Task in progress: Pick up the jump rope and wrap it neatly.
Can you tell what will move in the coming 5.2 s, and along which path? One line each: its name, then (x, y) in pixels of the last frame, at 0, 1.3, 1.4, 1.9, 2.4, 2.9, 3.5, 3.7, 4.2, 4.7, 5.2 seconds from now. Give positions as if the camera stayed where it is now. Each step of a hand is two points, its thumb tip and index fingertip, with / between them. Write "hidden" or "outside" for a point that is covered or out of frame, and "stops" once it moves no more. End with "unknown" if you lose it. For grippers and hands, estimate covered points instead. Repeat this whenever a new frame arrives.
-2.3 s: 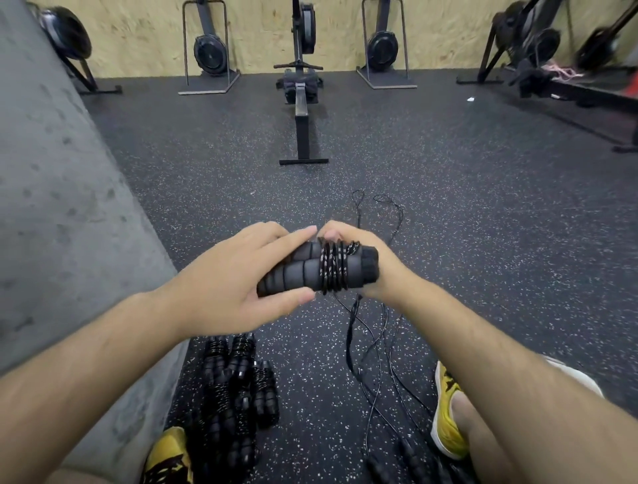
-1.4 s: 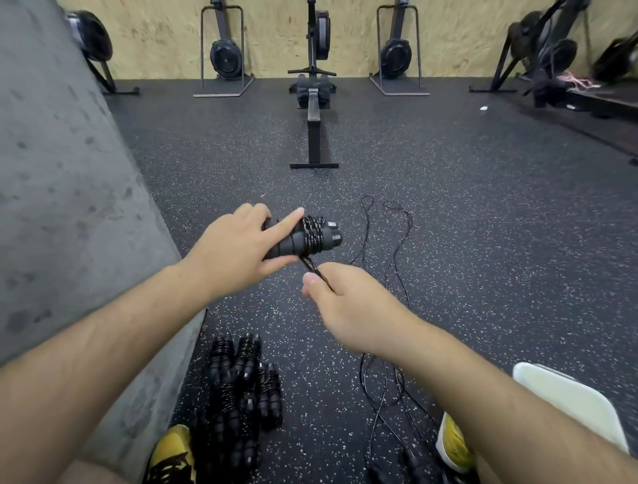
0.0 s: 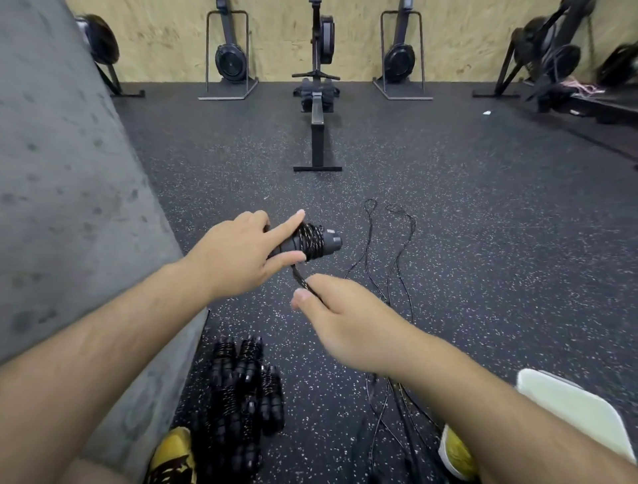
black jump rope with foam handles: (302, 242) (324, 267) (337, 293) (323, 227) (297, 210) (294, 207) (280, 193) (293, 199) (307, 203) (309, 207) (298, 202)
left hand: (300, 252)/(300, 210) (320, 275)/(332, 234) (335, 313)/(329, 270) (334, 251)/(316, 193) (294, 196)/(299, 211) (285, 187)/(287, 151) (268, 171)/(288, 162) (282, 177)/(303, 169) (297, 178)/(318, 174) (301, 185)/(324, 181) (320, 211)/(311, 169)
right hand: (296, 287)/(307, 314) (333, 261)/(337, 263) (333, 261)/(345, 260) (298, 279)/(297, 284) (304, 238)/(314, 238) (321, 222)/(327, 207) (321, 236)/(347, 168) (338, 229)/(330, 188) (331, 231)/(329, 236) (319, 240)/(326, 250) (311, 239)/(306, 236)

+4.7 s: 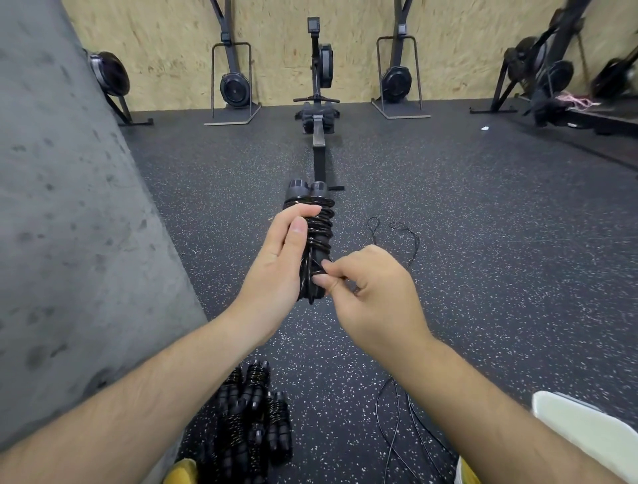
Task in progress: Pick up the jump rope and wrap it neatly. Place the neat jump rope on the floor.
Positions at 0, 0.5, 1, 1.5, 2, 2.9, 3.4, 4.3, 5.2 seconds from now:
black jump rope with foam handles: (312, 239) (302, 235) (295, 242) (318, 244) (309, 248) (244, 323) (258, 417) (262, 424) (262, 424)
left hand: (304, 219)/(326, 215) (323, 244)/(313, 203) (322, 261)/(310, 212) (328, 289)/(342, 231) (322, 284)/(323, 235) (241, 329)/(244, 303) (253, 423)/(257, 401) (335, 438)/(340, 439) outside
right hand: (323, 272)/(330, 280) (315, 270)/(310, 267) (320, 266)/(319, 252) (308, 265)/(304, 279) (296, 270)/(289, 261) (239, 347)/(241, 309) (252, 431)/(261, 403) (341, 439)/(336, 437) outside

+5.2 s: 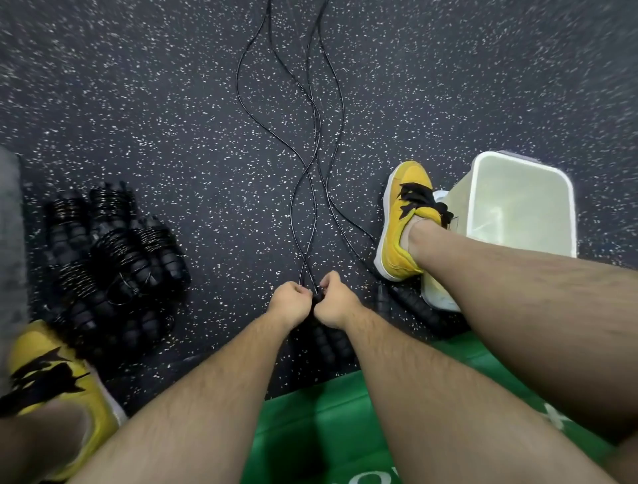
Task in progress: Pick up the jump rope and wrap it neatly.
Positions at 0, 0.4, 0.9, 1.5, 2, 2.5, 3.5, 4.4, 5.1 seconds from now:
black jump rope with foam handles: (327, 334) (273, 337) (117, 387) hidden hidden hidden hidden hidden hidden
left hand: (305, 291)/(309, 295) (266, 273)/(270, 275) (216, 253)/(224, 253) outside unknown
right hand: (321, 309)/(321, 290) (291, 297)/(267, 297) (212, 244)/(223, 265) outside unknown

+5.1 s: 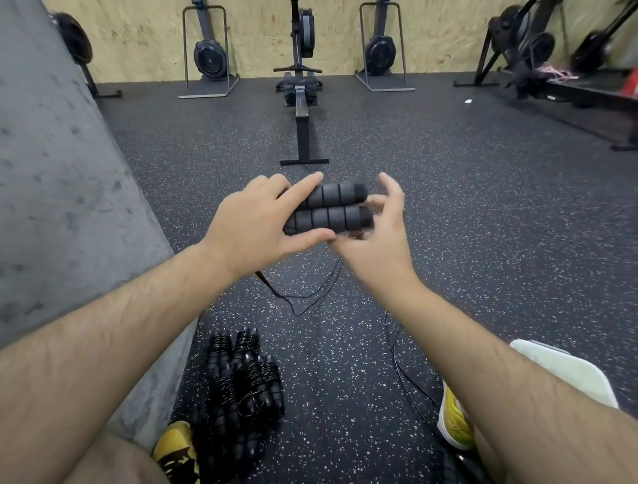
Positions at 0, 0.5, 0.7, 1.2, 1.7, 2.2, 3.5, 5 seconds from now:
black jump rope with foam handles: (321, 208) (313, 206) (287, 224) (286, 229) (295, 238) (280, 232) (277, 217) (282, 234)
left hand: (328, 230)/(314, 174) (318, 230)/(311, 165) (286, 241)/(289, 184) (290, 249)/(287, 199) (300, 257)/(295, 208) (289, 253)/(276, 213) (285, 237)/(269, 196) (290, 255)/(277, 216)
right hand: (322, 235)/(371, 182) (254, 262)/(250, 276) (308, 248)/(306, 252) (338, 228)/(338, 241) (343, 242)/(340, 247) (331, 244)/(339, 255) (306, 253)/(314, 274) (312, 262)/(321, 279)

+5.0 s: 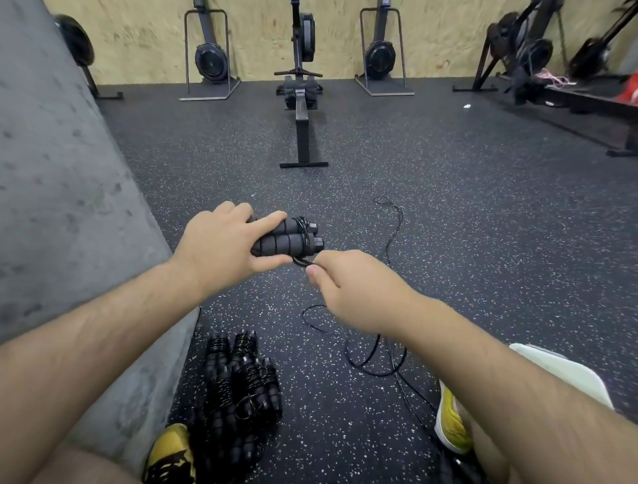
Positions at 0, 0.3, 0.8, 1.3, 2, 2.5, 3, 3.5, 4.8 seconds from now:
black jump rope with foam handles: (281, 237) (298, 263) (329, 261) (306, 235) (297, 240) (329, 281) (320, 226) (286, 225) (297, 226)
left hand: (289, 259)/(276, 220) (303, 283)/(296, 245) (321, 285)/(331, 227) (300, 255)/(300, 208) (294, 260)/(294, 219) (320, 300)/(337, 248) (317, 253)/(317, 200) (280, 243)/(281, 198) (296, 261)/(285, 203)
right hand: (310, 266)/(319, 282) (329, 257)/(334, 261) (352, 263)/(344, 260) (310, 266)/(306, 290) (324, 260)/(334, 280) (345, 243)/(349, 254) (313, 250)/(315, 270) (298, 258)/(297, 291) (293, 273)/(292, 293)

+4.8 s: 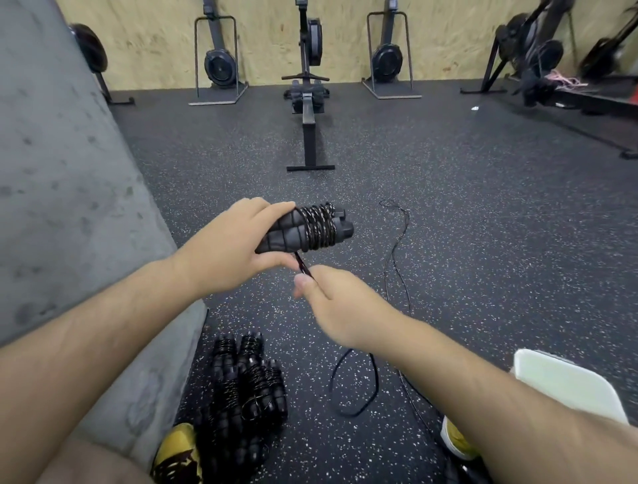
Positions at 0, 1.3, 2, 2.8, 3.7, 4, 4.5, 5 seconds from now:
black jump rope with foam handles: (303, 230) (301, 231) (341, 291) (293, 200) (296, 199) (299, 205) (305, 206) (307, 212)
left hand: (302, 264)/(291, 207) (286, 270)/(280, 224) (321, 315)/(327, 270) (295, 216)/(288, 167) (282, 195)/(296, 164) (282, 218)/(304, 169) (289, 225)/(310, 174) (300, 236)/(315, 180)
right hand: (298, 276)/(297, 296) (292, 284)/(291, 301) (336, 239)/(343, 243) (299, 248)/(296, 228) (334, 228)/(325, 222) (325, 231)/(322, 242) (326, 234)/(328, 247) (318, 240)/(322, 249)

